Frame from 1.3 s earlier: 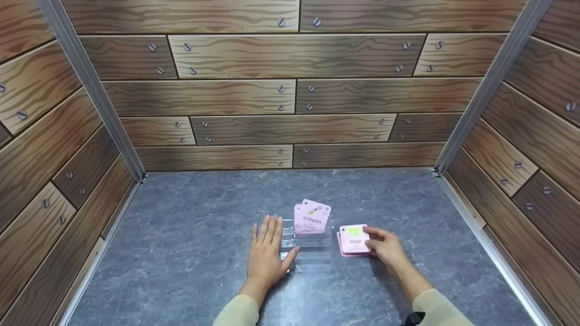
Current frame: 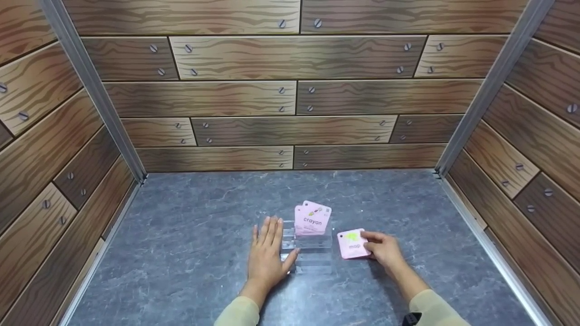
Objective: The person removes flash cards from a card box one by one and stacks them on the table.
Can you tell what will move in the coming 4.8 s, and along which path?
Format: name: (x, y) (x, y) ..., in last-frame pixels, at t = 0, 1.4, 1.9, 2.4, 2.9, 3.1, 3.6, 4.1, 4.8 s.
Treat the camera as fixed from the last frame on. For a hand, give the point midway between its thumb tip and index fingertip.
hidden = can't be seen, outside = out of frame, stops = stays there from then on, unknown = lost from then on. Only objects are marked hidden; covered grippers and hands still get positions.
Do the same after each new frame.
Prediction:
pink 'map' flash card: (353, 243) (354, 244) (354, 244) (356, 244) (356, 245) (343, 252) stops
right hand: (370, 242) (371, 241) (371, 241) (371, 239) (375, 238) (376, 237) (373, 231) (364, 224) (340, 221)

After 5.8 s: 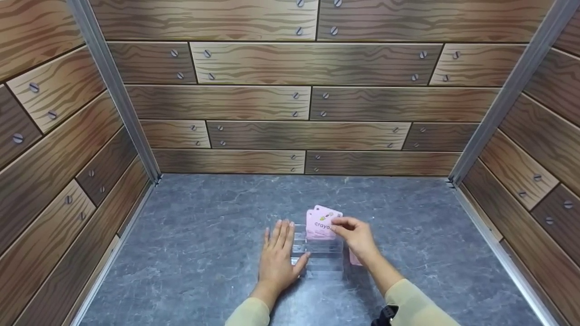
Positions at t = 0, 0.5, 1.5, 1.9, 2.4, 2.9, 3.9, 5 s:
pink 'crayon' flash card: (325, 222) (326, 222) (326, 222) (327, 222) (327, 222) (327, 221) (333, 211) (349, 209)
right hand: (339, 226) (338, 226) (339, 226) (340, 225) (340, 224) (341, 223) (348, 215) (363, 214)

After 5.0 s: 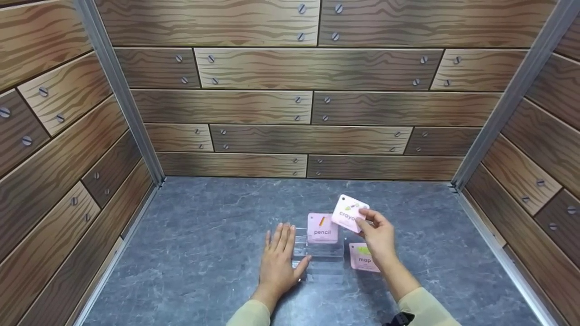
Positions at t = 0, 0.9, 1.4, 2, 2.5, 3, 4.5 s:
pink 'crayon' flash card: (350, 213) (358, 222) (367, 230) (374, 239) (374, 244) (374, 245) (367, 248)
right hand: (365, 218) (374, 225) (384, 232) (391, 241) (393, 245) (392, 246) (381, 246)

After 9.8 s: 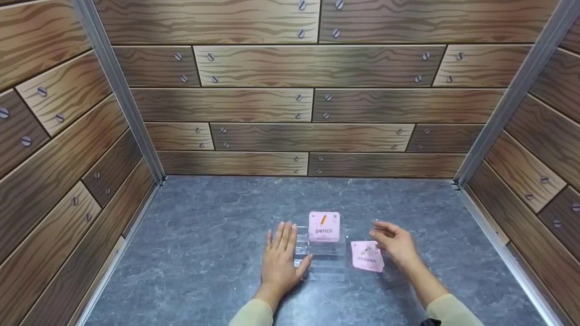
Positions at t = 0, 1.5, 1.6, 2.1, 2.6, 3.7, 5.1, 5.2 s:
right hand: (378, 231) (337, 227) (336, 226) (336, 225) (336, 225) (338, 224) (345, 222) (345, 222)

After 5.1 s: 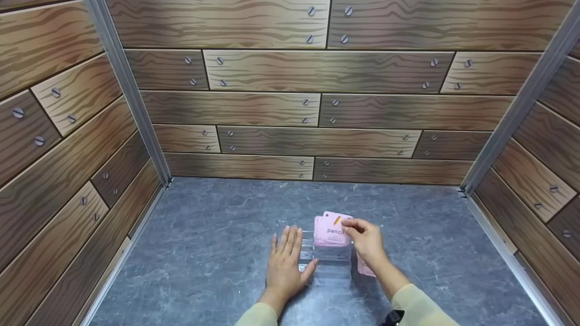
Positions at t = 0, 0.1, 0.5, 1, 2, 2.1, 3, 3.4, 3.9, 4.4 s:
pink 'pencil' flash card: (336, 227) (336, 227) (337, 226) (338, 221) (345, 210) (345, 210) (357, 212) (365, 216) (375, 223) (379, 232)
right hand: (350, 228) (350, 227) (351, 225) (352, 219) (362, 207) (363, 208) (376, 215) (385, 220) (394, 226) (398, 235)

